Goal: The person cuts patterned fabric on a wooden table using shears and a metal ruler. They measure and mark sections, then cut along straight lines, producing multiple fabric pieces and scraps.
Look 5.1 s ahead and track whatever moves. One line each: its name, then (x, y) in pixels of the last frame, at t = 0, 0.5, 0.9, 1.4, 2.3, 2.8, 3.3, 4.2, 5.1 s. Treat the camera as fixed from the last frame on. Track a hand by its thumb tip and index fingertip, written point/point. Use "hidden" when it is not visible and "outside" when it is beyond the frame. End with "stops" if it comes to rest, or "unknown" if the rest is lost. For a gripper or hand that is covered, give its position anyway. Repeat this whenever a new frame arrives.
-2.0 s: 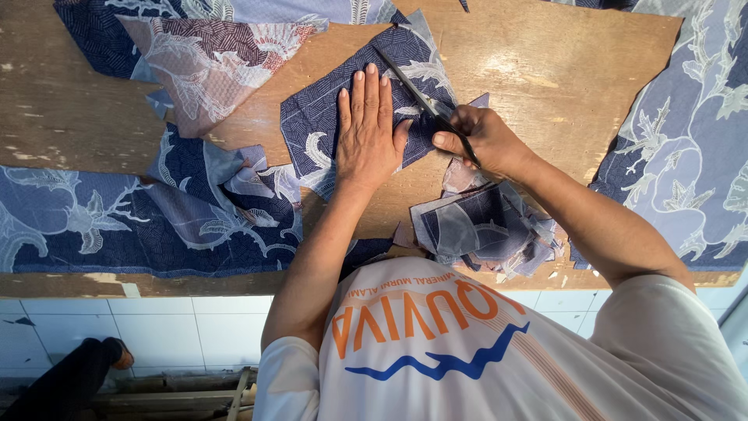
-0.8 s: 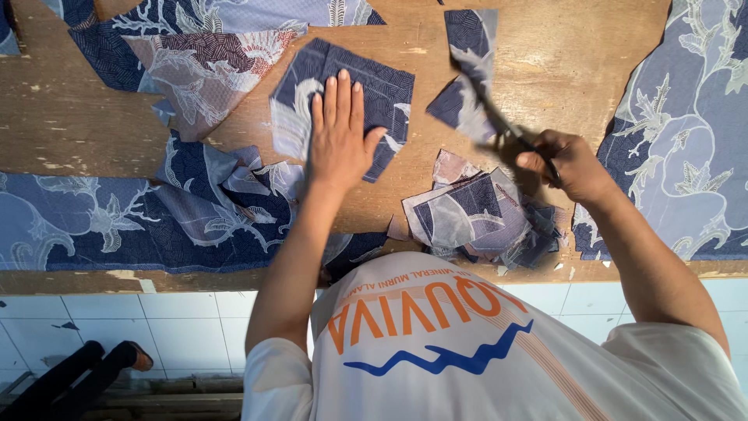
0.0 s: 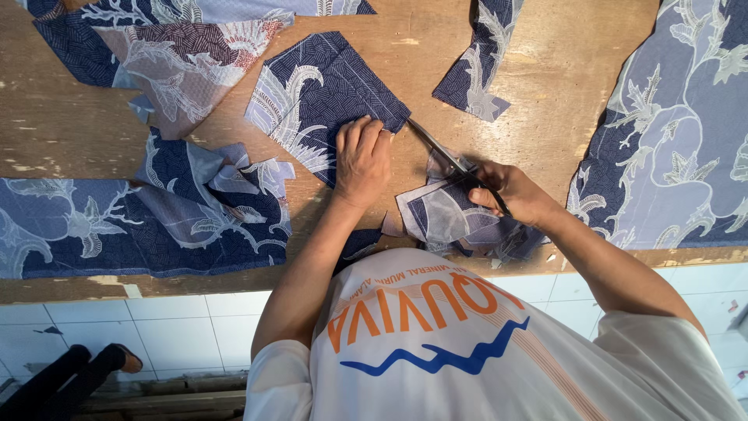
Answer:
black-handled tailor's shears: (453, 164) (447, 155) (445, 154) (436, 141) (414, 107) (410, 103) (407, 100) (432, 77) (578, 168)
navy pocket-shaped fabric piece: (327, 103) (327, 98) (328, 97) (327, 95) (333, 95) (333, 91) (333, 93) (332, 86) (462, 105)
left hand: (390, 139)/(387, 130) (391, 142)/(389, 130) (391, 143)/(389, 132) (392, 140)/(390, 130) (395, 140)/(393, 135) (395, 139)/(394, 129) (394, 142)/(395, 130) (380, 126)/(374, 116) (455, 122)/(443, 124)
right hand: (470, 195)/(468, 164) (444, 184)/(453, 169) (450, 183)/(447, 154) (437, 175)/(440, 143) (419, 140)/(428, 136) (415, 132)/(425, 134) (407, 123)/(417, 128) (434, 120)/(449, 117) (555, 188)/(558, 198)

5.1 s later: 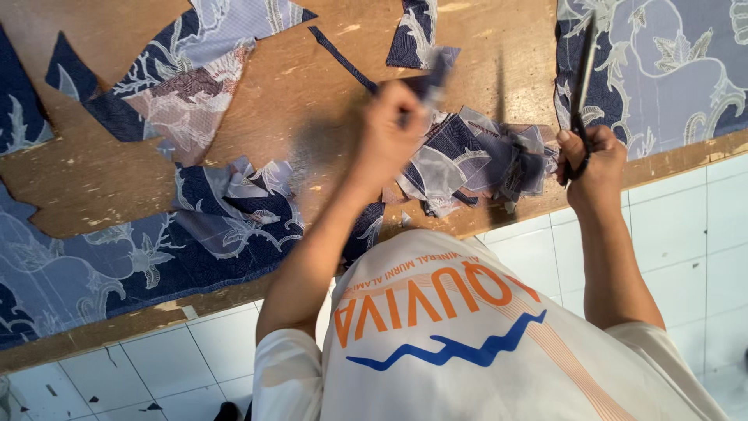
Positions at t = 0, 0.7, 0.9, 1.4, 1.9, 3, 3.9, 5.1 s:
black-handled tailor's shears: (580, 105) (561, 107) (527, 108) (428, 117) (420, 98) hidden hidden hidden
navy pocket-shaped fabric piece: (423, 88) (495, 191) (495, 191) (495, 191) (495, 191) hidden hidden hidden
crumpled navy and mauve batik fabric end: (240, 208) (240, 208) (240, 208) (290, 225) (279, 244) hidden hidden hidden
left hand: (426, 105)/(413, 111) (354, 186)/(340, 169) (340, 203)/(325, 188) (353, 236)/(327, 230) (264, 252)/(261, 252) (276, 408)/(278, 405) outside outside
right hand: (563, 133)/(572, 142) (550, 139)/(563, 141) (522, 140)/(540, 143) (432, 144)/(460, 129) (433, 131)/(445, 112) (104, 326)/(96, 311) (2, 345)/outside outside

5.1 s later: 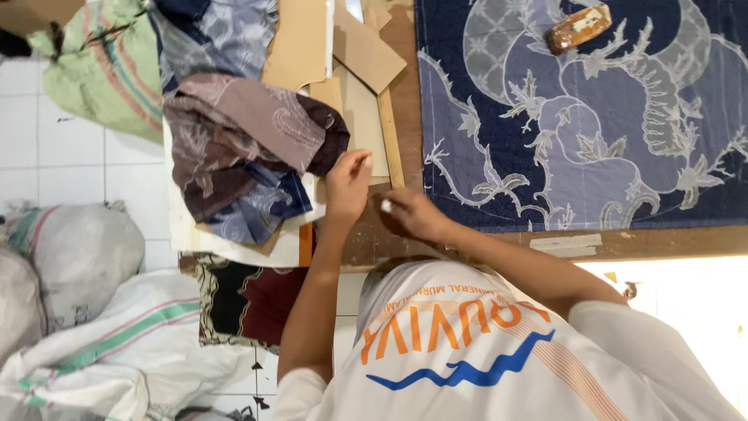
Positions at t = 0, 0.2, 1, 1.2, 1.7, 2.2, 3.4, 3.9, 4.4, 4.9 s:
long metal ruler: hidden hidden outside outside (344, 28) (346, 9) (425, 121) (565, 221) (657, 336) (739, 391)
flat wooden stick: (390, 138) (390, 138) (390, 138) (390, 138) (376, 98) (385, 118) (498, 186) (498, 186) hidden hidden
small white tailor's chalk: (387, 206) (424, 192) hidden hidden hidden hidden hidden hidden hidden hidden
left hand: (369, 162)/(368, 153) (380, 142)/(370, 133) (345, 67)/(327, 54) (345, 58)/(318, 57) (363, 43)/(332, 38) (360, 34)/(356, 36) (412, 195)/(413, 203) (494, 327)/(484, 330) (573, 362)/(569, 360) (699, 352)/(694, 350)
right hand: (392, 210)/(382, 198) (431, 189)/(422, 182) (450, 220)/(451, 224) (446, 228)/(445, 231) (383, 204)/(401, 189) (393, 203)/(402, 195) (411, 287)/(421, 273) (453, 357)/(474, 360) (555, 410)/(573, 418) outside

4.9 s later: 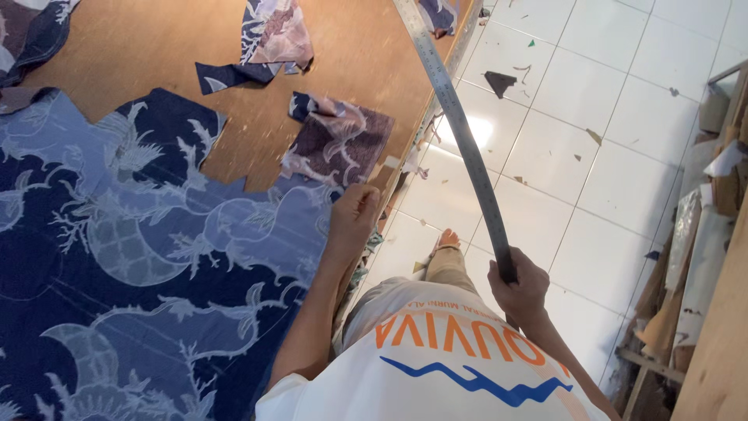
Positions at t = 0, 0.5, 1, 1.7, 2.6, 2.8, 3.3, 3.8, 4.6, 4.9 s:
long metal ruler: (458, 129) outside outside outside outside stops
lavender batik remnant with pink underside: (275, 33) (275, 33) outside outside (309, 2) (306, 6) outside outside (334, 9) outside
left hand: (375, 197)/(376, 198) (354, 110)/(346, 101) (337, 92)/(304, 78) (462, 84)/(458, 94) (283, 27)/(247, 33) (276, 40)/(243, 50) (247, 12)/outside (231, 8)/outside outside (380, 14)/(353, 5)
right hand: (491, 264)/(499, 256) (539, 122)/(546, 102) (521, 9)/outside outside outside outside outside (395, 15)/(373, 2) outside outside

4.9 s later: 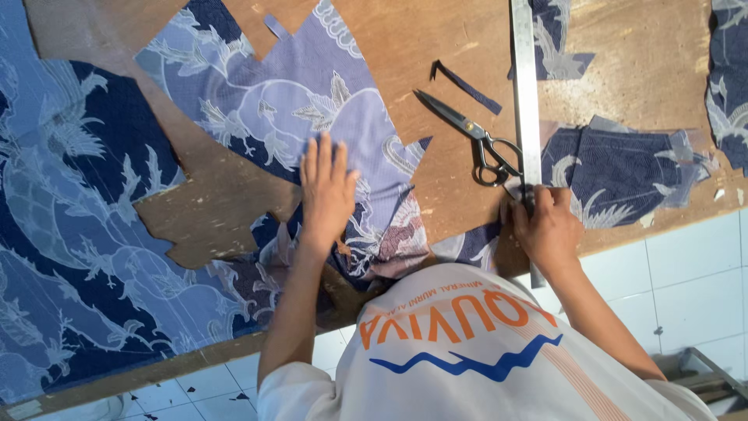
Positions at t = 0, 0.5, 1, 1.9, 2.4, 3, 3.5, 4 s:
long metal ruler: (529, 129) (529, 129) (529, 129) (529, 129) (529, 129) (550, 120) (550, 92) (550, 102)
lavender batik remnant with pink underside: (318, 123) (322, 130) (323, 132) (359, 139) (365, 139) (355, 119) (350, 120) (349, 110)
left hand: (357, 171)/(342, 142) (384, 267)/(385, 258) (391, 274)/(382, 256) (379, 302)/(382, 301) (364, 302)/(353, 298) (404, 193)/(393, 156) (371, 151)/(352, 117) (366, 142)/(349, 108)
right hand: (516, 201)/(534, 186) (428, 271)/(421, 249) (430, 282)/(428, 259) (491, 245)/(501, 220) (462, 269)/(462, 262) (517, 226)/(526, 215) (530, 205)/(554, 208) (520, 210)/(535, 197)

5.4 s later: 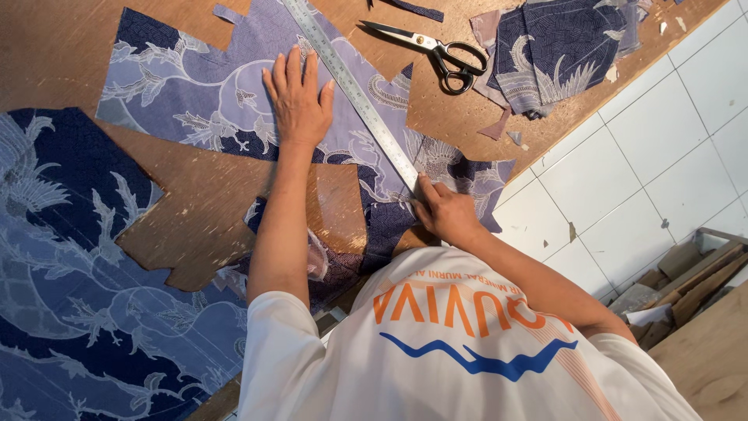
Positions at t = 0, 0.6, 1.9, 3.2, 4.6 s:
long metal ruler: (356, 99) (355, 96) (364, 109) (366, 116) (380, 124)
right hand: (415, 204)/(421, 174) (413, 202)/(417, 172) (420, 204)/(415, 173) (420, 194)/(425, 168) (445, 235)/(456, 220)

